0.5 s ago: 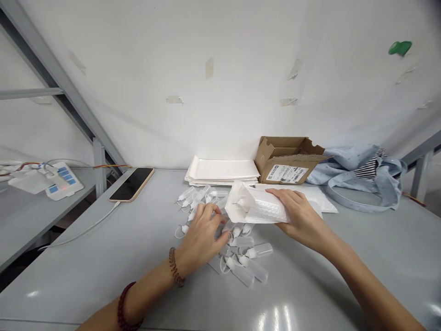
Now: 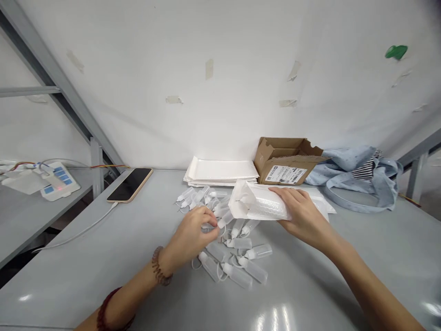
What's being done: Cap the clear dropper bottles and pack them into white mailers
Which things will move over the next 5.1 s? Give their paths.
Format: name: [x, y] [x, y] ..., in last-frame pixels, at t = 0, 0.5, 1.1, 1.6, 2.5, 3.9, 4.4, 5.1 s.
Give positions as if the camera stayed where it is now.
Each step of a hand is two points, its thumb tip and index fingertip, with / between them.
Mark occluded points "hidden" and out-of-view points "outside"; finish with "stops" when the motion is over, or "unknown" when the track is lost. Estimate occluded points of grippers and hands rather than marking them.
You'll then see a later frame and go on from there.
white bubble mailer: [274, 203] [273, 202] [268, 225] [266, 215] [278, 229] [281, 216] [315, 193] [295, 193]
clear dropper bottle: [223, 222] [223, 209] hidden hidden hidden hidden hidden hidden
left hand: [219, 228]/[220, 234] [206, 206]/[207, 211] [226, 227]/[234, 242] [212, 208]/[210, 195] [230, 249]/[248, 231] [241, 230]/[246, 235] [232, 222]/[234, 210] [228, 221]/[230, 210]
right hand: [280, 211]/[267, 192] [280, 212]/[268, 193] [269, 233]/[247, 213] [273, 226]/[255, 204] [259, 239]/[240, 231] [279, 214]/[250, 203] [315, 193]/[288, 179] [267, 205]/[267, 184]

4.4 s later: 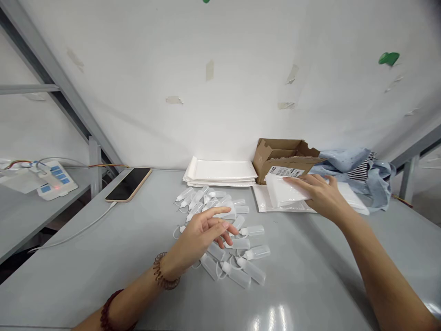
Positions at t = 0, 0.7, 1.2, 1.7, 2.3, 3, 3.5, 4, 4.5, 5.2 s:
white bubble mailer: [311, 193] [293, 192] stops
white bubble mailer: [221, 170] [221, 170] [221, 170] [217, 170] [220, 169] [224, 184] [235, 192] [246, 211] [275, 186] [270, 195]
clear dropper bottle: [216, 251] [216, 251] [216, 251] [216, 251] [216, 251] [216, 251] [216, 251] [216, 251] [216, 251] [225, 242]
left hand: [231, 221]/[232, 210] [227, 220]/[229, 209] [222, 216]/[225, 205] [210, 208]/[214, 200] [208, 206]/[212, 199] [183, 186]/[191, 185] [213, 213]/[215, 195] [220, 224]/[219, 222] [209, 249]/[217, 232] [216, 245]/[224, 241]
right hand: [311, 193]/[285, 179] [265, 205]/[265, 185] [245, 184]/[243, 176] [229, 178]/[229, 177] [232, 189]/[231, 181] [247, 200]/[242, 195] [259, 214]/[252, 217] [259, 216]/[252, 190] [280, 193]/[278, 173] [281, 198]/[268, 184]

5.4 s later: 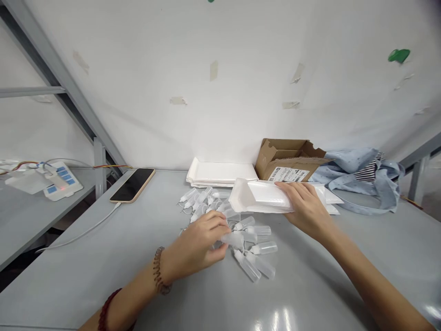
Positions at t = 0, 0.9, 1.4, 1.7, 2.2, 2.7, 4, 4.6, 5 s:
white bubble mailer: [276, 197] [259, 227] [280, 192] [279, 194] [276, 197] [265, 216] [276, 205] [272, 217] [267, 230]
clear dropper bottle: [247, 266] [247, 266] [247, 266] [246, 274] [241, 229] [232, 228] hidden hidden hidden
clear dropper bottle: [213, 268] [213, 268] [213, 268] [213, 268] [213, 268] [213, 268] [223, 249] [223, 217] hidden
left hand: [225, 243]/[234, 238] [224, 229]/[224, 250] [229, 251]/[240, 249] [226, 257]/[227, 265] [218, 228]/[217, 232] [224, 222]/[226, 226] [217, 244]/[227, 239] [221, 227]/[224, 218] [225, 232]/[229, 246]
right hand: [289, 200]/[274, 187] [271, 227]/[251, 210] [285, 201]/[280, 184] [285, 201]/[280, 185] [285, 204]/[275, 188] [279, 220]/[258, 204] [279, 212]/[270, 195] [279, 218]/[261, 204] [267, 234]/[248, 214]

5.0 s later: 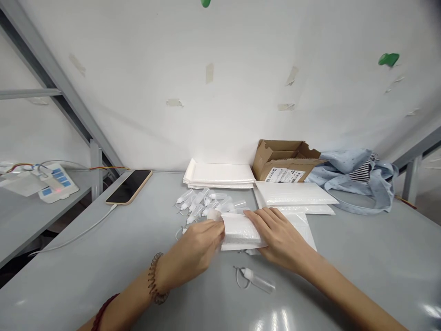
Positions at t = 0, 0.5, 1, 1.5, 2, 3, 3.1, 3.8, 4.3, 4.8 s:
white bubble mailer: [262, 231] [259, 235] [258, 227] [264, 240] [279, 242] [303, 187] [299, 187] [304, 189] stops
left hand: [221, 233]/[224, 246] [218, 235]/[221, 254] [214, 217]/[215, 209] [218, 222]/[209, 241] [226, 241]/[243, 237] [266, 179]/[263, 178] [266, 180]/[262, 180] [236, 190]/[235, 196] [205, 203]/[206, 209] [204, 204]/[208, 208]
right hand: [262, 235]/[244, 215] [257, 240]/[239, 219] [262, 235]/[246, 212] [245, 247]/[227, 231] [256, 243]/[241, 240] unknown

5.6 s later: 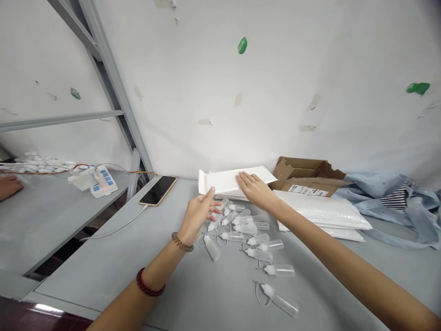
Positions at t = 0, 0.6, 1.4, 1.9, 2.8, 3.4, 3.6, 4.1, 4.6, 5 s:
white bubble mailer: [238, 180] [277, 219] [307, 214] [300, 228] [284, 247] [295, 221] [293, 223] [291, 225] [279, 244] [283, 225]
clear dropper bottle: [280, 301] [280, 301] [280, 301] [275, 289] hidden hidden hidden hidden hidden hidden
clear dropper bottle: [280, 270] [280, 270] [280, 270] [280, 270] [280, 270] [280, 270] [280, 276] [287, 264] hidden hidden
left hand: [216, 190]/[219, 197] [249, 233]/[249, 211] [264, 278]/[263, 275] [247, 282]/[251, 286] [248, 245]/[260, 263] [262, 275]/[263, 273] [259, 275]/[257, 279] [259, 268]/[260, 273] [242, 235]/[245, 242] [231, 214]/[236, 212]
right hand: [245, 186]/[237, 179] [286, 234]/[271, 209] [311, 222]/[302, 206] [306, 231]/[292, 216] [286, 251]/[271, 231] [302, 233]/[292, 214] [300, 235]/[289, 216] [296, 235]/[284, 216] [289, 249]/[269, 228] [289, 237]/[281, 216]

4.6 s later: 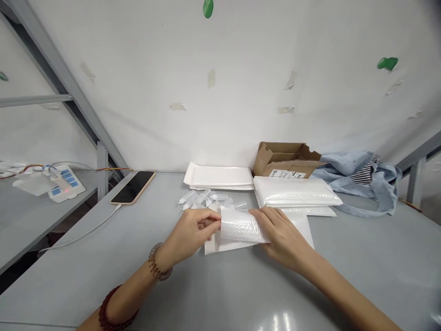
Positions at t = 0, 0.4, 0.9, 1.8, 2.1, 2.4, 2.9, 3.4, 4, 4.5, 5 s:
white bubble mailer: [257, 229] [260, 210] [264, 206] [259, 225] [257, 229] [252, 220] [265, 245] [284, 249] [261, 223] [277, 204] [292, 183]
left hand: [219, 225]/[223, 231] [206, 205]/[213, 202] [230, 244]/[230, 250] [219, 223]/[223, 233] [219, 230]/[225, 248] [210, 207]/[208, 201] [220, 231]/[206, 244] [238, 255]/[249, 240] [225, 225]/[216, 241] [240, 207]/[235, 220] [269, 184]/[269, 189]
right hand: [268, 232]/[249, 214] [268, 221]/[260, 201] [268, 217]/[263, 197] [268, 229]/[249, 211] [261, 235]/[245, 215] [264, 232]/[252, 206] [240, 257]/[224, 241] [255, 249]/[241, 248] [272, 227]/[288, 225] [352, 181]/[330, 189] [324, 185]/[329, 181]

